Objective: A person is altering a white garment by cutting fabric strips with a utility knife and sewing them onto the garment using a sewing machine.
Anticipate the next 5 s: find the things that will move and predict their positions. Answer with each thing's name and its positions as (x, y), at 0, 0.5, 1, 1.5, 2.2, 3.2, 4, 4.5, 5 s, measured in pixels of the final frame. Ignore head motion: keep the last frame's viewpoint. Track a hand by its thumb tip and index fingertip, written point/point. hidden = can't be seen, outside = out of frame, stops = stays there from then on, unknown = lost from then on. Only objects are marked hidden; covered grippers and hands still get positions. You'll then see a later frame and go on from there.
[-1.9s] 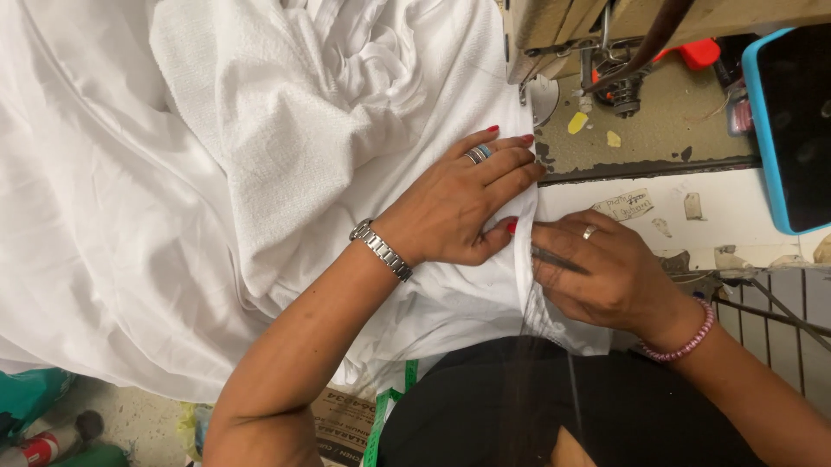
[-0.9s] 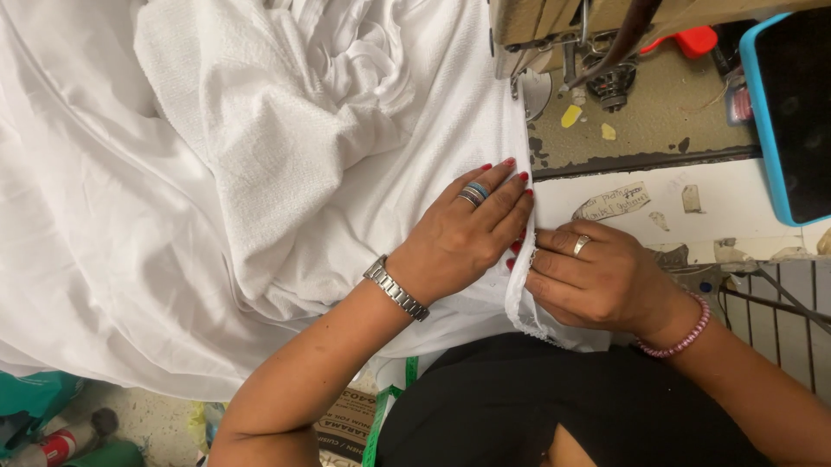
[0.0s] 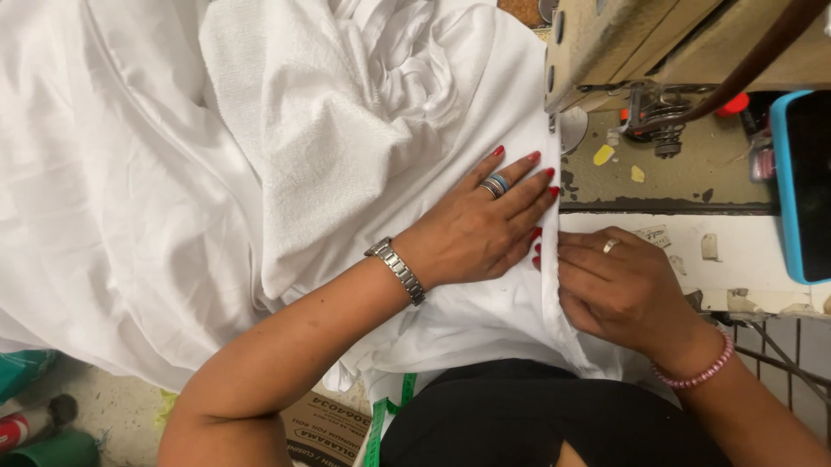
white garment: (377, 175) (371, 177) (375, 185) (376, 171) (373, 169) (369, 180) (370, 209) (372, 196) (371, 178)
small metal thread snips: hidden hidden hidden hidden hidden hidden hidden (731, 337) (578, 283)
left hand: (535, 239)/(557, 194) (539, 215)/(556, 157) (486, 283)/(504, 217) (550, 236)/(561, 219) (553, 244)/(555, 229) (539, 229)/(539, 232) (516, 273)/(505, 264) (513, 288)/(508, 295) (534, 239)/(551, 226)
right hand: (566, 267)/(548, 264) (561, 268)/(565, 285) (555, 276)/(535, 267) (541, 306)/(547, 302) (539, 307)/(544, 300) (586, 277)/(568, 272) (698, 426)/(708, 416) (722, 338)/(740, 352) (575, 260)/(568, 256)

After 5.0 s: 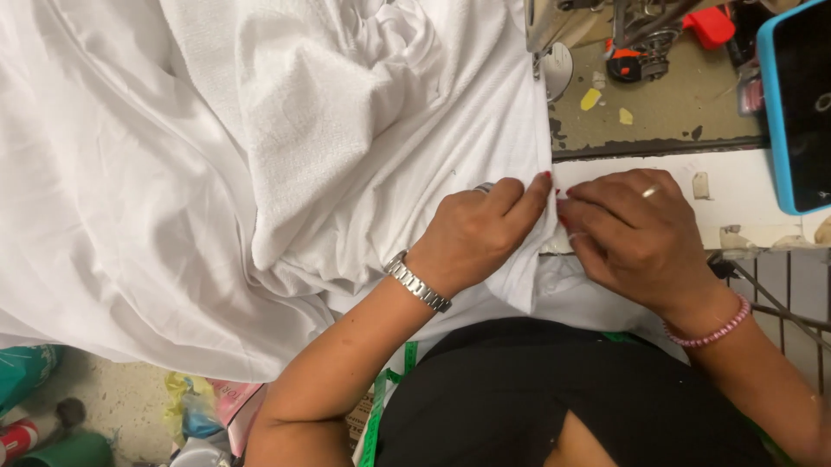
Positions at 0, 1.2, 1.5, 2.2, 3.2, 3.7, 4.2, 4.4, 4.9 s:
small metal thread snips: (575, 233) hidden hidden hidden hidden hidden (544, 243) (543, 227) (547, 191)
left hand: (528, 194)/(545, 178) (540, 204)/(547, 200) (539, 187)/(560, 163) (535, 146)/(549, 130) (535, 189)/(550, 175) (534, 220)/(542, 188) (528, 197)/(542, 155) (527, 181)/(543, 136) (530, 139)/(534, 97)
right hand: (570, 211)/(564, 207) (555, 259)/(548, 260) (554, 253)/(548, 257) (548, 260)/(543, 260) (554, 257)/(545, 260) (549, 266)/(544, 267) (544, 223)/(539, 230) (546, 206)/(540, 212) (557, 174)/(537, 174)

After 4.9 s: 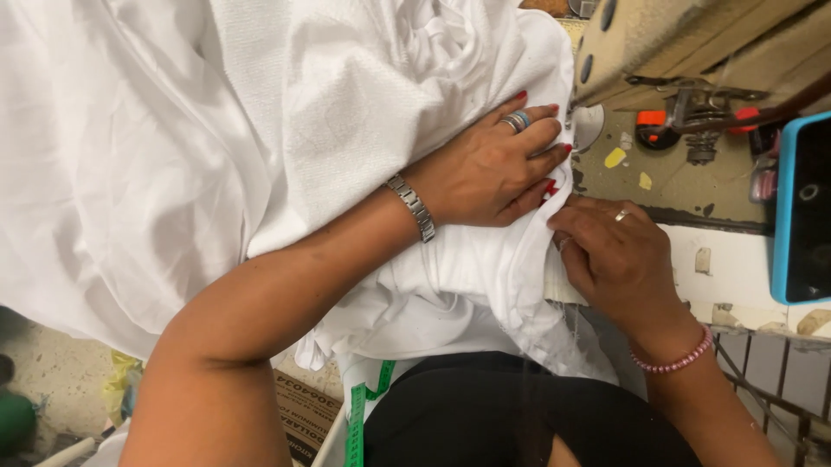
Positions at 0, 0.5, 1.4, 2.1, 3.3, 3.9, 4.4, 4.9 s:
white garment: (383, 149) (383, 153) (369, 182) (389, 154) (383, 147) (378, 157) stops
orange utility knife: (654, 126) (654, 126) (654, 126) (654, 126) (777, 262) (752, 348) (669, 322) (655, 296)
small metal thread snips: (561, 241) (579, 237) hidden hidden hidden hidden hidden hidden
left hand: (554, 187)/(564, 147) (557, 167)/(559, 147) (542, 191)/(561, 174) (598, 186)/(624, 176) (596, 195)/(586, 197) (598, 204)/(584, 196) (597, 201)/(587, 193) (589, 202)/(568, 198)
right hand: (573, 226)/(555, 223) (562, 216)/(572, 207) (621, 401)/(646, 375) (656, 401)/(663, 373) (755, 323)/(760, 296) (821, 364)/(792, 309) (619, 247)/(645, 225) (616, 215)/(632, 211)

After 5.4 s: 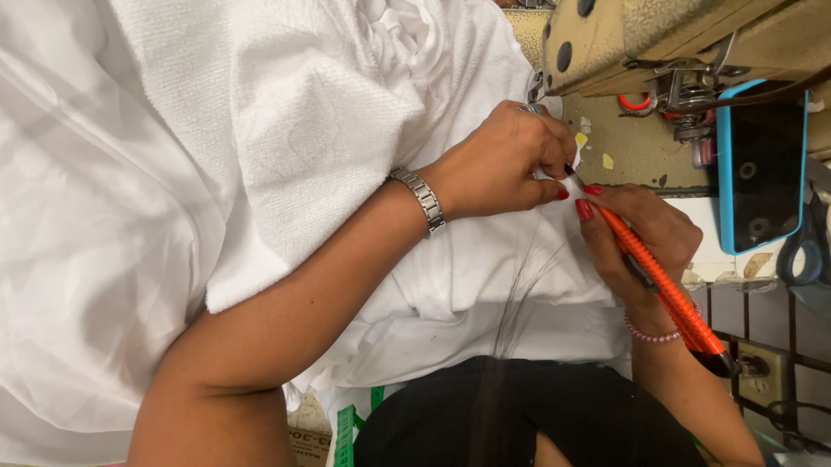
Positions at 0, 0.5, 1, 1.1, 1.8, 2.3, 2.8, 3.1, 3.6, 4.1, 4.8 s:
white garment: (338, 175) (339, 175) (341, 174) (342, 174) (368, 175) (365, 170) (358, 168) (359, 171) (361, 169) (399, 183) (382, 182)
orange utility knife: (652, 272) (658, 273) (675, 280) (677, 281) (817, 351) (711, 320) (689, 326) (704, 321) (691, 338) (830, 343) (727, 331)
left hand: (562, 191)/(545, 188) (556, 194)/(550, 190) (551, 196)/(542, 195) (550, 195)/(544, 196) (609, 220)/(571, 228) (590, 238)/(581, 232) (580, 237)/(575, 238) (585, 248)/(572, 234) (584, 244)/(572, 234) (627, 288)/(642, 270) (606, 222)/(605, 216)
right hand: (588, 203)/(592, 200) (593, 207)/(600, 208) (607, 208)/(611, 212) (603, 207)/(609, 217) (734, 260)/(739, 264) (634, 246)/(646, 250) (624, 252)/(632, 256) (627, 245)/(638, 255) (633, 257)/(634, 264) (764, 258)/(767, 249) (643, 246)/(672, 243)

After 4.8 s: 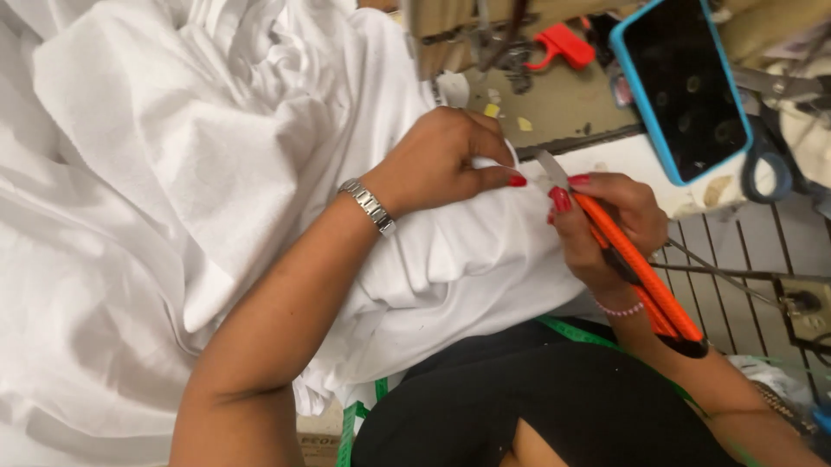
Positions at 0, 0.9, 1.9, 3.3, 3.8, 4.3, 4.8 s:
white garment: (299, 188) (293, 191) (296, 189) (287, 187) (284, 222) (266, 224) (276, 207)
orange utility knife: (626, 257) (600, 253) (616, 259) (707, 231) (557, 106) (568, 117) (568, 117)
left hand: (516, 179)/(515, 173) (506, 196)/(500, 192) (500, 210)/(500, 200) (495, 250)/(485, 272) (428, 306)/(420, 283) (143, 238)/(166, 222) (404, 205)/(401, 173)
right hand: (557, 194)/(582, 185) (542, 192)/(551, 193) (555, 194)/(563, 198) (651, 212)/(653, 211) (548, 142)/(607, 107) (489, 269)/(480, 269) (478, 296)/(464, 276)

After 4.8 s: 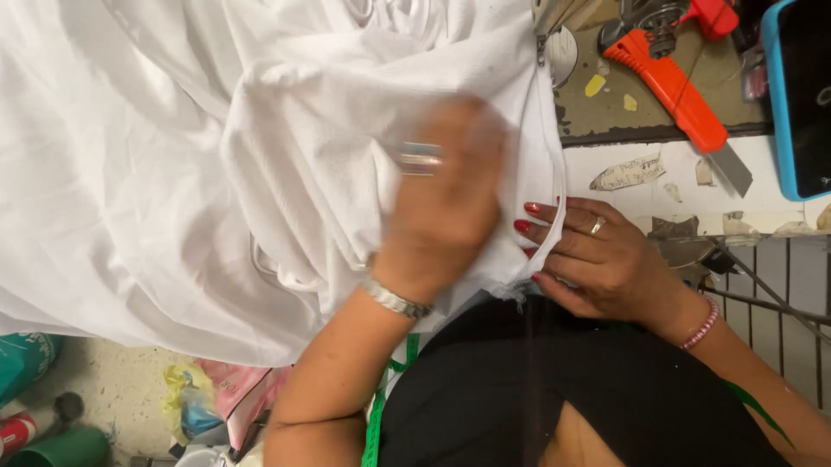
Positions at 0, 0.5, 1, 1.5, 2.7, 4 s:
white garment: (357, 143) (355, 170) (345, 148) (348, 146) (357, 145) (353, 131)
left hand: (484, 162)/(491, 127) (485, 278)/(508, 177) (520, 209)/(528, 195) (533, 204)/(552, 189) (533, 207)/(530, 187) (531, 144)/(544, 105)
right hand: (532, 272)/(522, 248) (541, 245)/(553, 245) (522, 264)/(522, 266) (533, 239)/(532, 237) (530, 254)/(530, 257) (541, 198)/(538, 191)

